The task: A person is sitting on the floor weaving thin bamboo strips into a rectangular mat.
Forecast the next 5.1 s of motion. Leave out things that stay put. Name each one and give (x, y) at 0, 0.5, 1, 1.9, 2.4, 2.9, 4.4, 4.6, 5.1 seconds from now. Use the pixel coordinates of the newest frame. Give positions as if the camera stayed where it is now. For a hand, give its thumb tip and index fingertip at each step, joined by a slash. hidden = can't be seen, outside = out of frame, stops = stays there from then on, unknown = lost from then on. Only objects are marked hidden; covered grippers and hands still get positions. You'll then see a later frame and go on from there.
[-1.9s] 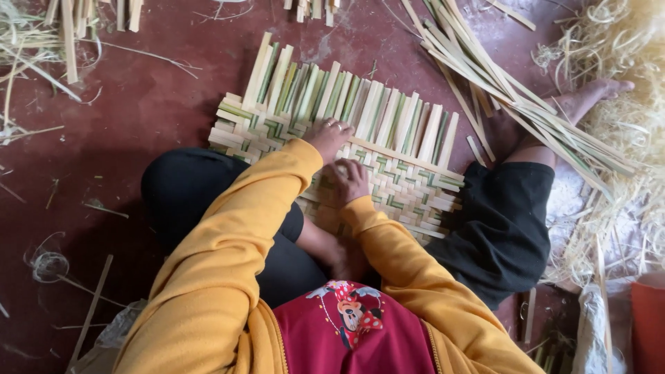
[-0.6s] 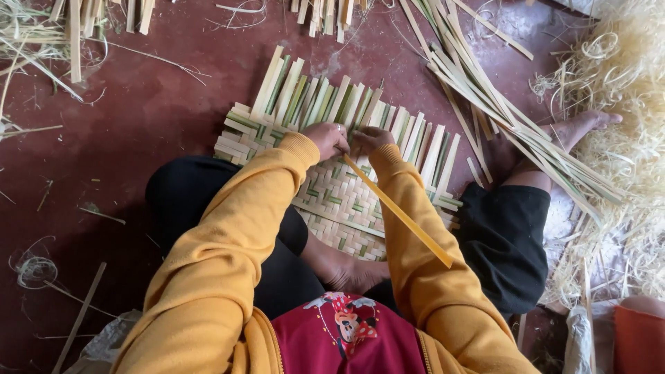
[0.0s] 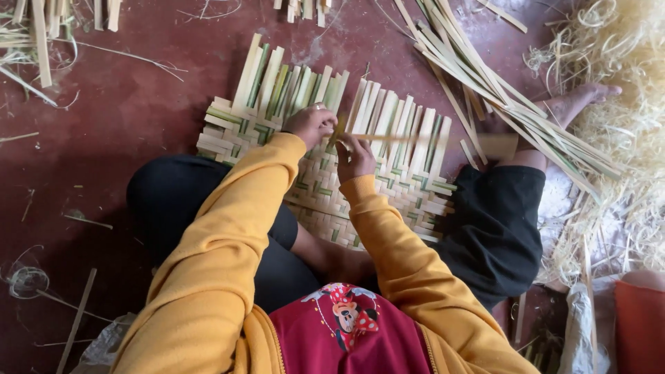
pale bamboo weaving strip: (369, 137) (380, 153) (369, 153) (374, 155) (377, 157) (379, 154) (369, 155) (366, 159) (371, 160)
left hand: (333, 133)/(335, 126) (324, 130)/(331, 124) (344, 136)/(337, 119) (347, 130)/(336, 117) (348, 133)/(351, 116) (350, 149)/(360, 144) (346, 144)/(364, 125) (347, 146)/(360, 120) (377, 162)/(383, 149)
right hand: (336, 143)/(340, 140) (343, 156)/(345, 127) (355, 150)/(349, 139) (355, 156)/(346, 140) (363, 176)/(359, 165) (365, 173)/(362, 160) (380, 158)/(387, 131) (389, 167)/(381, 153) (384, 161)/(383, 145)

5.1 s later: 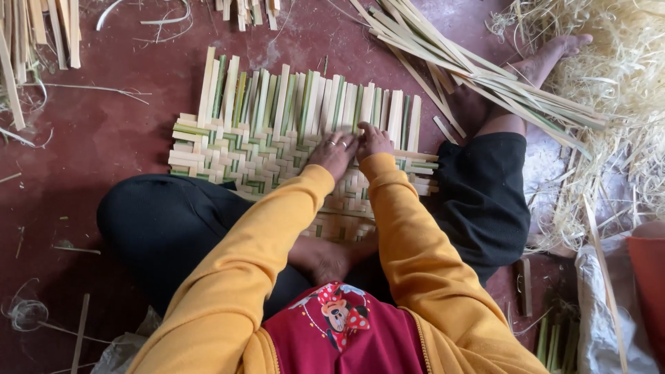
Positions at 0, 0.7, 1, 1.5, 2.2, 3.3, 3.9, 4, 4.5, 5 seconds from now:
pale bamboo weaving strip: (348, 146) (362, 165) (356, 152) (350, 138) (348, 142) (357, 175) (346, 113) (352, 101) (365, 140) (376, 141)
left hand: (350, 147)/(355, 133) (357, 156)/(357, 156) (352, 150)/(350, 150) (343, 134)/(341, 132) (329, 142)/(337, 111) (356, 145)/(357, 151) (346, 130)/(351, 132) (350, 128)/(355, 130) (341, 133)/(356, 107) (361, 136)/(369, 127)
right hand: (363, 145)/(359, 130) (363, 130)/(369, 122) (361, 118)/(366, 115) (353, 131)/(354, 125) (368, 149)/(362, 145) (360, 109)/(366, 113) (361, 120)/(371, 117) (363, 128)/(367, 125) (392, 148)/(377, 134) (394, 141)/(381, 133)

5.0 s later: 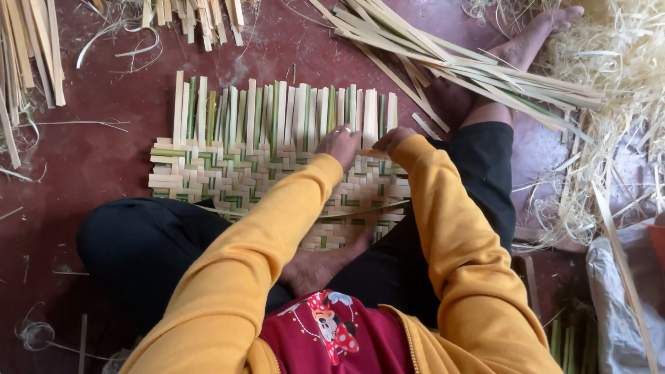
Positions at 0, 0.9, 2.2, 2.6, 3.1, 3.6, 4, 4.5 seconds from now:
pale bamboo weaving strip: (366, 153) (378, 160) (374, 156) (375, 158) (348, 155) (336, 161) (313, 162) (325, 163)
left hand: (349, 151)/(356, 140) (354, 145)/(356, 124) (355, 154)/(369, 122) (352, 151)/(366, 125) (386, 158)/(397, 151) (392, 160)/(394, 156) (374, 155)/(388, 138) (311, 154)/(316, 144)
right hand: (385, 151)/(372, 143) (388, 153)/(379, 137) (394, 154)/(388, 141) (398, 165)/(386, 155) (405, 149)/(405, 130) (401, 147)/(406, 139) (399, 158)/(400, 134) (387, 147)/(397, 145)

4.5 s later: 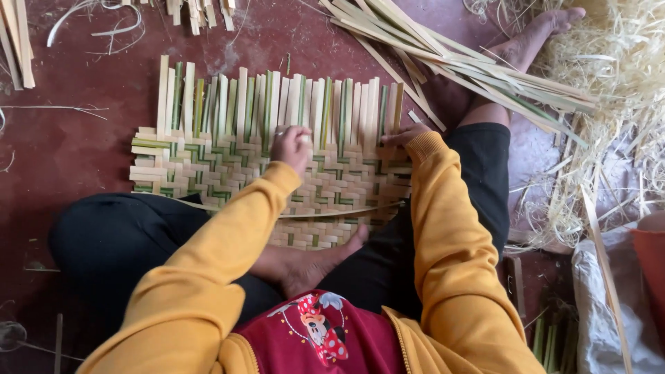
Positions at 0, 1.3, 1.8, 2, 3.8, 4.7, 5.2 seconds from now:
pale bamboo weaving strip: (317, 152) (294, 152) (276, 150) (276, 150) hidden hidden hidden
green-backed bamboo strip: (291, 216) (291, 216) (291, 216) (306, 206) (267, 127) (284, 128) (286, 132)
left hand: (301, 141)/(307, 132) (281, 156)/(290, 155) (286, 169)/(293, 165) (301, 204)/(303, 194) (268, 142)/(254, 115) (291, 161)/(278, 128) (289, 158)/(281, 127)
right hand: (378, 139)/(388, 138) (394, 170)/(386, 148) (405, 165)/(388, 152) (361, 183)/(360, 165) (347, 133)/(361, 132) (323, 152)/(321, 135) (325, 153)/(328, 130)

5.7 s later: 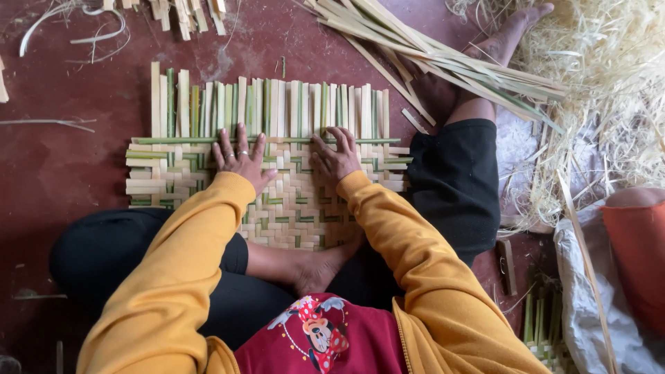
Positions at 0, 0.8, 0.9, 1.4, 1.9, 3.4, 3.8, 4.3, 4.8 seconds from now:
green-backed bamboo strip: (270, 140) (268, 143) (269, 143) (283, 153) (283, 185) (245, 213) stops
long tan bamboo strip: hidden hidden hidden hidden hidden (392, 136) (352, 133) (275, 128) (273, 134)
left hand: (276, 167)/(261, 135) (275, 166)/(263, 134) (275, 165)/(263, 132) (265, 155)/(265, 143) (258, 198)/(261, 181) (300, 175)/(291, 169) (237, 147)/(238, 151) (141, 120)/(145, 127) (148, 127)/(142, 125)
right hand: (312, 156)/(311, 136) (329, 148)/(325, 140) (329, 150)/(325, 141) (333, 157)/(329, 155) (375, 149)/(370, 143) (306, 157)/(315, 158) (341, 139)/(347, 142) (358, 135)/(371, 134) (353, 139)/(358, 145)

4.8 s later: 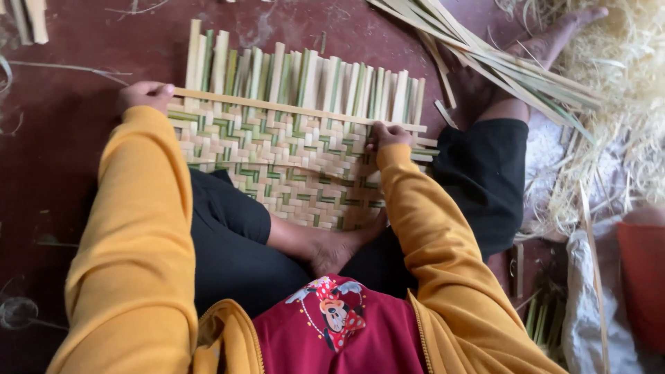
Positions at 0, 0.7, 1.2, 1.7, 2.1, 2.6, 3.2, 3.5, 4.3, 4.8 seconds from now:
long tan bamboo strip: (296, 110) (287, 111) (285, 109) (292, 120) (317, 54) (250, 65) (261, 49) (255, 49) (281, 51) (294, 43)
left hand: (171, 88)/(165, 85) (148, 85)/(152, 92) (152, 91)/(153, 87) (162, 90)/(158, 88) (186, 91)/(166, 79) (204, 80)/(206, 65) (229, 88)/(222, 63) (237, 93)/(223, 62) (248, 107)/(241, 86) (288, 99)/(273, 81)
right hand: (377, 125)/(380, 131) (366, 126)/(368, 122) (365, 126)/(363, 126) (305, 123)/(308, 113) (317, 73)/(321, 57) (208, 72)/(216, 49) (237, 63)/(231, 42) (243, 59)/(250, 41) (257, 59)/(273, 46) (281, 59)/(285, 54)

